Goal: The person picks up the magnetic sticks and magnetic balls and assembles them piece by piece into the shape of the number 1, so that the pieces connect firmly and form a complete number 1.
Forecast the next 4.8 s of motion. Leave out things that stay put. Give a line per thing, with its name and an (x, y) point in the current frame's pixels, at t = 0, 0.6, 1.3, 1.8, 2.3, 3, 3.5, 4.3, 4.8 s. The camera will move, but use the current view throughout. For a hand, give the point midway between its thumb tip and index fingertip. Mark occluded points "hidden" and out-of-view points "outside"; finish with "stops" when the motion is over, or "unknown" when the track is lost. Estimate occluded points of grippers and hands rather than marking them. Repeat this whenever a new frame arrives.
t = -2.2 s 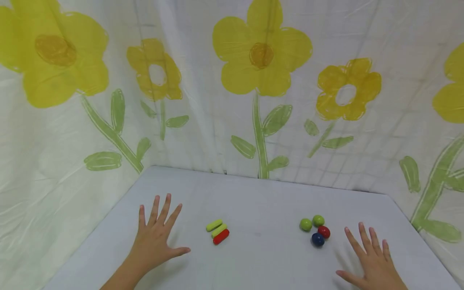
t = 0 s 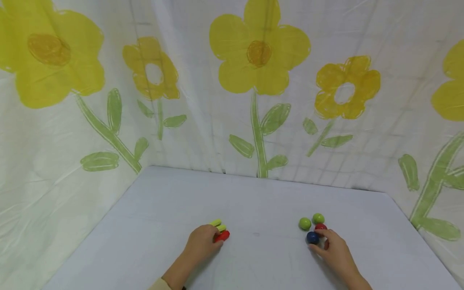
red magnetic stick: (223, 236) (228, 237) (250, 235) (259, 232) stops
blue magnetic ball: (312, 238) (313, 239) (313, 243) (313, 244) (307, 246) (287, 252) (271, 251) (271, 223) (262, 213)
left hand: (217, 241) (223, 242) (247, 239) (256, 234) stops
right hand: (310, 239) (310, 241) (310, 244) (310, 245) (304, 248) (284, 253) (268, 252) (268, 225) (260, 215)

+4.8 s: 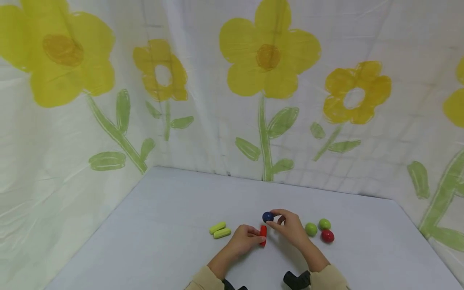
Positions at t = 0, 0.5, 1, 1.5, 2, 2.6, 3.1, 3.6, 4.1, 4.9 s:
right hand: (266, 218) (262, 220) (262, 222) (262, 223) (271, 227) (294, 232) (318, 231) (327, 234) stops

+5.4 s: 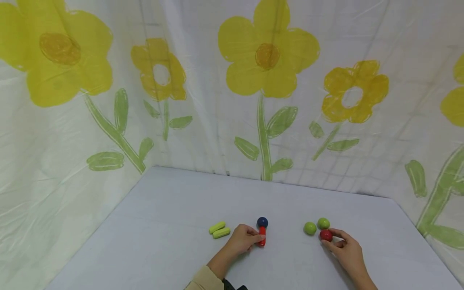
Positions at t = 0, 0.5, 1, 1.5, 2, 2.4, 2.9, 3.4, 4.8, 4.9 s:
red magnetic ball: (326, 235) (325, 236) (322, 239) (315, 241) (305, 245) (295, 245) (279, 247) (266, 252) (262, 250) (262, 250)
right hand: (324, 236) (323, 237) (320, 240) (313, 243) (302, 246) (292, 246) (275, 248) (263, 253) (259, 252) (259, 252)

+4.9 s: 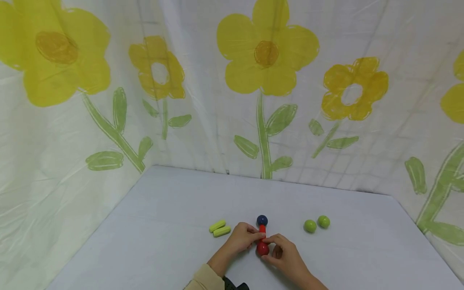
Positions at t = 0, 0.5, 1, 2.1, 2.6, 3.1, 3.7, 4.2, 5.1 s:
yellow-green magnetic stick: (222, 231) (222, 231) (222, 231) (222, 231) (223, 231) (223, 234) (224, 235) (224, 235) (241, 241)
left hand: (260, 238) (259, 234) (250, 233) (228, 231) (220, 232) (220, 236) (220, 238) (222, 237) (240, 244)

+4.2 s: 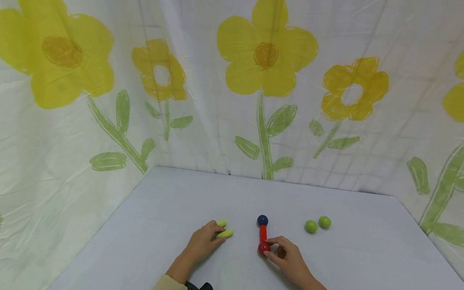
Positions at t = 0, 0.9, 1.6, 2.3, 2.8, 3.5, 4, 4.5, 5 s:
red magnetic stick: (263, 234) (263, 229) (261, 224) stops
blue magnetic ball: (262, 221) (262, 216) (261, 211) stops
red magnetic ball: (264, 249) (263, 243) (261, 236) stops
yellow-green magnetic stick: (225, 234) (241, 241) (251, 252) (255, 251) (256, 251) (257, 251) (261, 253) stops
left hand: (223, 237) (240, 244) (248, 253) (253, 253) (255, 253) (255, 252) (259, 253) stops
right hand: (261, 247) (261, 242) (261, 236) stops

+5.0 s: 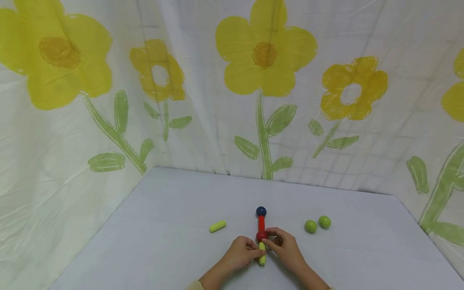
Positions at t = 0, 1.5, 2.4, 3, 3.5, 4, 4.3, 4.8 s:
green magnetic ball: (324, 222) (324, 222) (324, 222) (325, 221) (327, 221) (329, 222) (330, 223) (327, 231)
right hand: (259, 236) (303, 220) (326, 221) (324, 222) (325, 223) (328, 222) (328, 222) (324, 229)

